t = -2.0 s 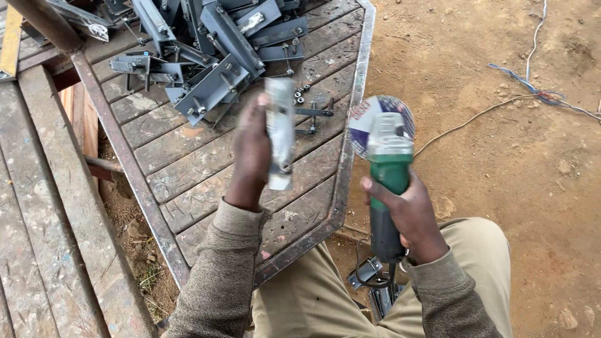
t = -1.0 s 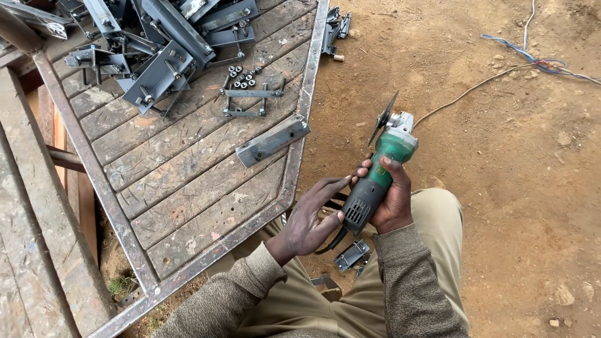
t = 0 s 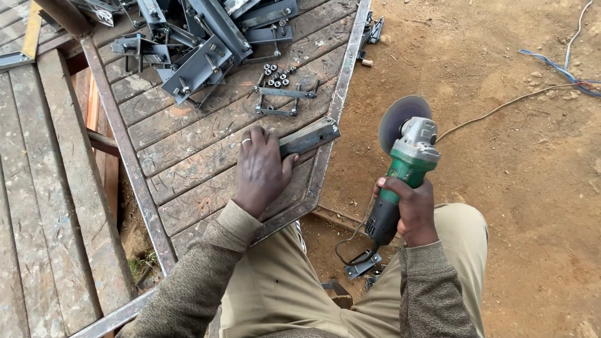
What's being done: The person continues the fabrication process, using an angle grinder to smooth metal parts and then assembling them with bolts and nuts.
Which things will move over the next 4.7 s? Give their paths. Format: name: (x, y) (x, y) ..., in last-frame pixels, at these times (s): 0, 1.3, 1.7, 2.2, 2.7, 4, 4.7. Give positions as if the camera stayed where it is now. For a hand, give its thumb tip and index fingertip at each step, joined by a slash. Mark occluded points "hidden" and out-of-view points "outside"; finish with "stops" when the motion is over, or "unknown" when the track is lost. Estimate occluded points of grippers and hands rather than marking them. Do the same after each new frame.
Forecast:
gray steel angle bracket: (296, 142) (307, 145) (307, 146) (308, 143) (296, 154) (293, 155) (311, 145)
green angle grinder: (405, 174) (371, 175) (370, 173) (369, 170) (352, 181) (351, 190) (378, 180)
left hand: (294, 159)/(276, 138) (296, 141)/(294, 147) (297, 140)/(294, 146) (298, 140)/(296, 145) (301, 138)/(294, 142) (301, 139)/(296, 142) (304, 144)/(301, 149)
right hand: (379, 179)/(383, 175) (353, 189)/(369, 173) (351, 187)/(366, 172) (349, 187)/(365, 170) (336, 203)/(349, 182) (338, 211)/(355, 190) (356, 195)/(372, 180)

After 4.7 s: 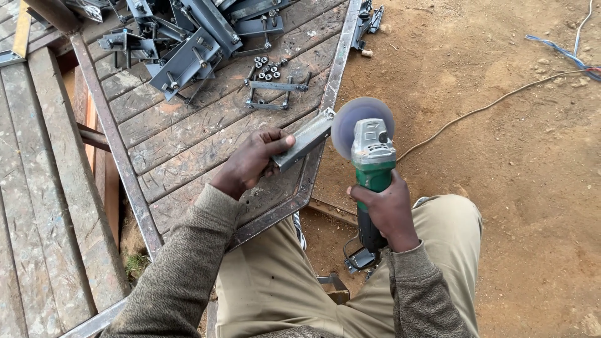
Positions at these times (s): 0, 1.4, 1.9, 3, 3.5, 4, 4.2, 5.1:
gray steel angle bracket: (303, 140) (311, 137) (306, 144) (300, 145) (264, 136) (298, 142) (303, 140) (314, 140)
green angle grinder: (374, 175) (381, 175) (367, 180) (363, 180) (389, 180) (400, 180) (399, 182) (383, 185)
left hand: (297, 139)/(293, 144) (299, 152)/(295, 151) (300, 154)/(297, 152) (296, 150)/(295, 150) (289, 96)/(287, 96) (299, 163)/(281, 143) (301, 162)/(287, 145) (306, 151)/(303, 135)
right hand: (351, 191)/(367, 175) (359, 187)/(375, 174) (347, 196)/(370, 175) (341, 200)/(359, 179) (364, 192)/(374, 187) (370, 183)/(384, 178) (370, 188)/(386, 179) (360, 198)/(382, 183)

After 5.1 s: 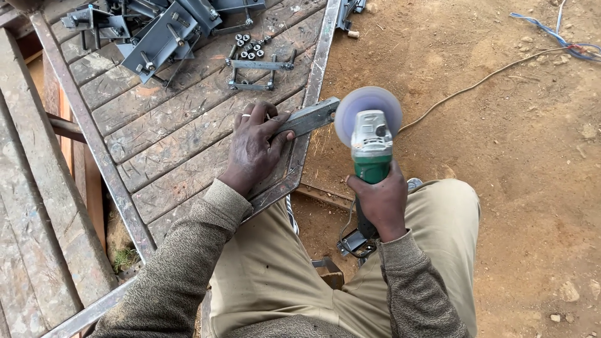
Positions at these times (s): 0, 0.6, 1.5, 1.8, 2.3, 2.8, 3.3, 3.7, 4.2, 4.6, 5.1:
gray steel angle bracket: (300, 121) (299, 122) (299, 122) (302, 118) (302, 119) (301, 117) (301, 118) (298, 120) (317, 108) (314, 114) (320, 121)
green angle grinder: (372, 165) (367, 161) (364, 159) (381, 158) (368, 158) (367, 160) (362, 159) (354, 158) (394, 158) (401, 167) (378, 173)
left hand: (293, 132)/(290, 116) (295, 132)/(291, 117) (294, 134)/(291, 117) (295, 131)/(289, 115) (295, 132)/(291, 115) (294, 132)/(290, 115) (293, 132)/(290, 116) (293, 133)/(291, 116) (318, 122)/(304, 111) (310, 98)/(316, 108) (325, 109)/(324, 120)
right hand: (349, 180)/(371, 163) (344, 175)/(367, 159) (344, 174)/(367, 155) (359, 172)/(375, 157) (346, 172)/(367, 157) (347, 173)/(366, 160) (343, 176)/(369, 157) (335, 173)/(360, 155) (365, 160)/(378, 155) (373, 169)/(388, 163) (350, 186)/(376, 169)

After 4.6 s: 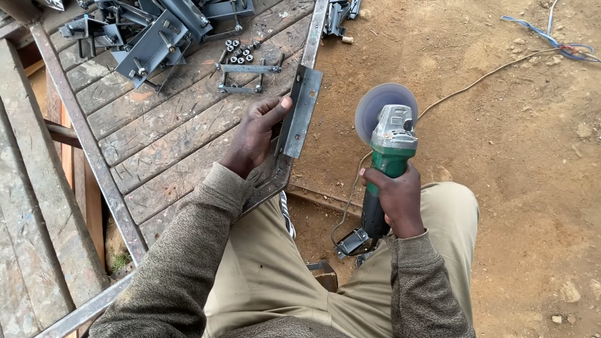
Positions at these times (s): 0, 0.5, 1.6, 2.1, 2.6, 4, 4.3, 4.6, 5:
gray steel angle bracket: (299, 112) (304, 118) (301, 111) (300, 112) (296, 113) (282, 93) (270, 90) (276, 93) (276, 93)
green angle grinder: (389, 163) (366, 170) (340, 176) (339, 163) (338, 153) (335, 204) stops
left hand: (294, 96)/(300, 106) (308, 106)/(308, 117) (301, 107)/(300, 114) (300, 106)/(301, 112) (295, 105)/(297, 111) (268, 108)/(265, 81) (250, 92)/(254, 93) (258, 94)/(261, 100) (260, 93)/(263, 99)
right hand: (361, 165)/(376, 161) (338, 183)/(364, 166) (316, 193)/(349, 175) (314, 179)/(346, 161) (309, 174)/(338, 156) (316, 220)/(319, 215) (318, 225)/(330, 212) (316, 219)/(331, 201) (318, 225)/(331, 205)

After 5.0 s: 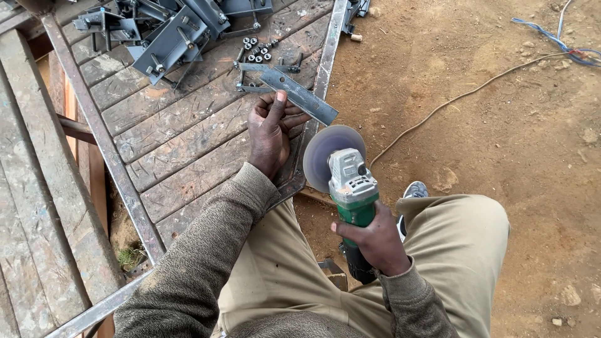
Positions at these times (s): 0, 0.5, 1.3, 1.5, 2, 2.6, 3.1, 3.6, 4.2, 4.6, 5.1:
gray steel angle bracket: (298, 96) (296, 97) (293, 97) (295, 98) (297, 101) (305, 106) (299, 93) (291, 92) (300, 99) (298, 94) (303, 97)
green angle grinder: (355, 207) (359, 208) (359, 211) (358, 204) (369, 197) (376, 189) (362, 206) (350, 218) (362, 203) (358, 210) (360, 199)
left hand: (282, 96)/(283, 101) (275, 96)/(279, 100) (273, 97)/(281, 92) (275, 96)/(282, 91) (279, 95)/(281, 97) (290, 100)/(289, 99) (281, 97)/(282, 84) (271, 94)/(277, 89) (284, 92)/(292, 89) (279, 92)/(287, 92) (283, 91)/(284, 101)
right hand: (334, 228)/(346, 209) (336, 231)/(346, 214) (336, 231)/(339, 219) (337, 228)/(339, 214) (342, 210)/(369, 193) (350, 200)/(381, 184) (349, 227)/(342, 216) (336, 241)/(337, 226) (352, 229)/(338, 211) (346, 233)/(338, 220) (338, 214)/(360, 192)

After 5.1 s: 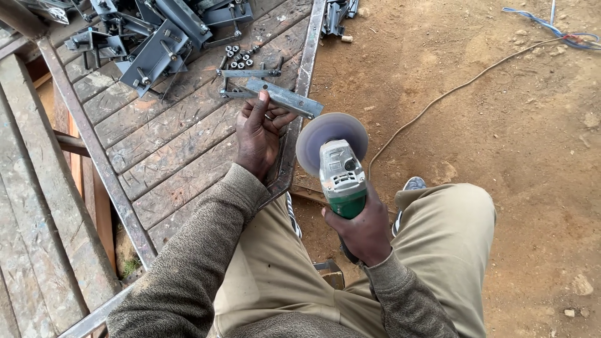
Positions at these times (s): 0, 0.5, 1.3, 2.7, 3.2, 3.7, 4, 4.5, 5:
gray steel angle bracket: (285, 98) (280, 99) (289, 100) (307, 125) (307, 124) (312, 134) (313, 132) (314, 130) (300, 129)
green angle grinder: (346, 195) (348, 194) (363, 188) (369, 196) (371, 192) (374, 186) (376, 188) stops
left hand: (263, 93)/(266, 103) (266, 90)/(263, 102) (278, 89)/(272, 97) (303, 116)/(308, 123) (305, 116)/(308, 125) (313, 146)/(320, 122) (319, 133)/(328, 124) (318, 121)/(322, 121) (300, 117)/(311, 112)
right hand: (324, 211)/(346, 188) (329, 210)/(354, 193) (343, 200)/(369, 185) (346, 205)/(356, 192) (353, 202)/(361, 190) (346, 200)/(356, 190) (351, 197)/(359, 191) (354, 203)/(362, 193) (356, 203)/(363, 194)

